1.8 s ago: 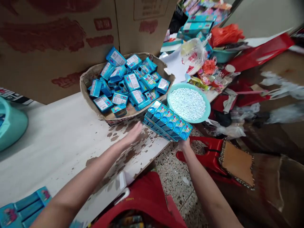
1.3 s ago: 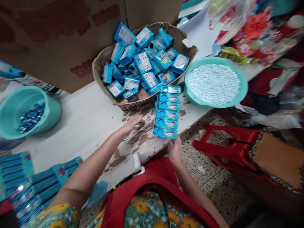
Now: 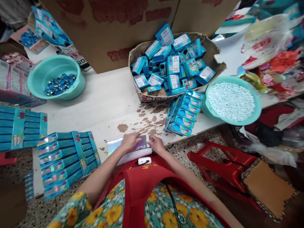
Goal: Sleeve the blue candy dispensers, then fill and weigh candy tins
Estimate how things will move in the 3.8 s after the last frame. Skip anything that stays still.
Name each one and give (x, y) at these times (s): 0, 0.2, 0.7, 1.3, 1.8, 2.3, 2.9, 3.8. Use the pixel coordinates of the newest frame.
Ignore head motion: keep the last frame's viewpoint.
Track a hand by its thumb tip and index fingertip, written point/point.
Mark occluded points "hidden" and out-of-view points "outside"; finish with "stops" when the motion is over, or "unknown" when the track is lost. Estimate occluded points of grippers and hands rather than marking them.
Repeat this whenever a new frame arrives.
holographic sticker sheet: (129, 148) (130, 147) (129, 146) (141, 151) (141, 151) (135, 147) (133, 146) (132, 148)
left hand: (140, 138)/(139, 137) (144, 136)/(143, 138) (144, 135)/(142, 138) (172, 130)/(173, 129) (172, 123)/(171, 120) (139, 139)/(137, 140) stops
right hand: (148, 142)/(148, 142) (148, 140)/(149, 133) (146, 146)/(144, 143) (181, 133)/(180, 133) (188, 127)/(193, 127) (148, 139)/(147, 132) (143, 143)/(143, 135) (144, 143)/(141, 139)

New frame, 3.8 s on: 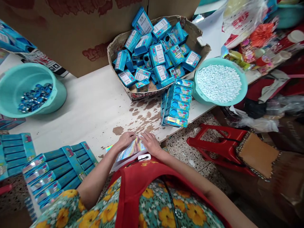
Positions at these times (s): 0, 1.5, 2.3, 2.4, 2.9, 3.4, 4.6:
holographic sticker sheet: (130, 151) (133, 148) (131, 147) (133, 146) (140, 146) (140, 146) (128, 151)
small holographic sticker: hidden hidden (142, 136) (146, 133) (177, 103) stops
left hand: (135, 137)/(135, 140) (141, 135)/(139, 130) (135, 134)/(137, 131) (142, 133)/(144, 128) (172, 101)/(167, 109) (165, 109)/(160, 114) (129, 141)/(127, 143)
right hand: (142, 142)/(139, 138) (184, 120)/(189, 116) (146, 138)/(147, 139) (151, 135)/(152, 136) (183, 102)/(183, 105) (188, 104)/(190, 99) (136, 149)/(131, 140)

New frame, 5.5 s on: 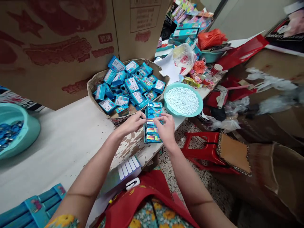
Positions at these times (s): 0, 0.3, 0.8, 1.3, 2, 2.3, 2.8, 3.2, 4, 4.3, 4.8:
holographic sticker sheet: (120, 176) (120, 176) (120, 176) (120, 176) (120, 174) (114, 181) (114, 181) (123, 172) (123, 172) (123, 172) (115, 183)
small holographic sticker: hidden hidden hidden hidden hidden hidden hidden (125, 152) (152, 109) (154, 109) (154, 112)
left hand: (146, 121)/(146, 122) (149, 116)/(148, 115) (146, 117)/(144, 118) (150, 112)/(147, 116) (118, 166)/(118, 161) (109, 173)/(109, 176) (109, 172)/(110, 173) (124, 155)/(123, 163) (148, 110)/(146, 112) (147, 116)/(146, 119) (108, 178)/(108, 180)
right hand: (155, 119)/(156, 121) (157, 114)/(157, 115) (157, 115)/(157, 116) (159, 115)/(163, 115) (162, 120)/(164, 115) (117, 159)/(112, 156) (120, 177)/(117, 177) (126, 150)/(127, 151) (157, 109)/(157, 111) (161, 109)/(161, 109) (116, 167)/(113, 163)

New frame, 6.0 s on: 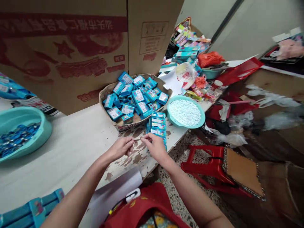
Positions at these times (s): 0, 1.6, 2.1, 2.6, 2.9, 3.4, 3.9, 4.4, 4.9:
sleeved pack of blue candy dispensers: (158, 128) (157, 143) outside outside stops
holographic sticker sheet: (115, 193) (115, 193) (108, 198) (103, 202) (114, 193) (125, 181) (125, 180) (126, 179) (139, 174)
small holographic sticker: hidden (157, 164) outside outside outside hidden hidden hidden hidden
small holographic sticker: hidden (157, 153) outside outside outside hidden hidden hidden hidden
small holographic sticker: hidden (158, 143) outside outside outside hidden hidden hidden hidden
small holographic sticker: hidden (157, 134) outside outside outside hidden hidden hidden hidden
small holographic sticker: (158, 121) (157, 126) outside outside outside hidden hidden hidden hidden
small holographic sticker: (138, 139) (157, 119) outside outside outside hidden hidden hidden hidden
small holographic sticker: hidden hidden hidden hidden hidden hidden hidden (131, 164) (156, 149)
right hand: (143, 139)/(143, 141) (162, 137)/(153, 133) outside (117, 188)/(116, 179) (127, 184)/(122, 171) (135, 165)/(135, 164) (124, 177)/(119, 169) (134, 164)/(135, 166) (160, 149)/(160, 149)

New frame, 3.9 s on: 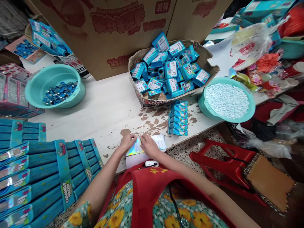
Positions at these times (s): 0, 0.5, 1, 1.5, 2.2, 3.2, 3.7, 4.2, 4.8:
holographic sticker sheet: (143, 148) (145, 147) (158, 147) (158, 147) (145, 147) (157, 145) (157, 145) (148, 148) (145, 148)
small holographic sticker: hidden (153, 136) (180, 130) stops
left hand: (136, 138)/(136, 140) (149, 136)/(151, 131) (174, 128)/(176, 128) (171, 132)/(168, 128) (135, 140)/(135, 141) (177, 122)/(177, 121) (172, 125)/(170, 122) (138, 146)/(133, 145) (131, 142)/(132, 141)
right hand: (141, 145)/(138, 138) (157, 137)/(157, 139) (185, 131)/(184, 131) (189, 129)/(189, 130) (142, 148)/(137, 140) (184, 123)/(183, 124) (183, 122)/(185, 123) (183, 122)/(188, 120) (138, 149)/(134, 146)

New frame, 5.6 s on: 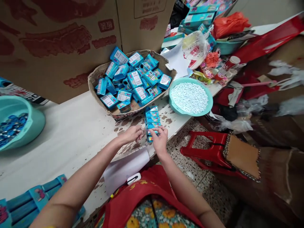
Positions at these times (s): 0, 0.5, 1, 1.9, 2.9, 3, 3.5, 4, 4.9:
small holographic sticker: hidden hidden hidden (112, 168) (150, 119) (150, 120) (154, 121) stops
left hand: (143, 133)/(143, 135) (149, 129)/(148, 128) (109, 171)/(108, 171) unknown
right hand: (151, 130)/(152, 131) (156, 124)/(159, 123) (125, 150)/(123, 146) (113, 166)/(115, 166) (155, 118)/(155, 118) (155, 119)/(157, 117) (135, 135)/(134, 130) (112, 171)/(108, 161) (112, 175)/(106, 170)

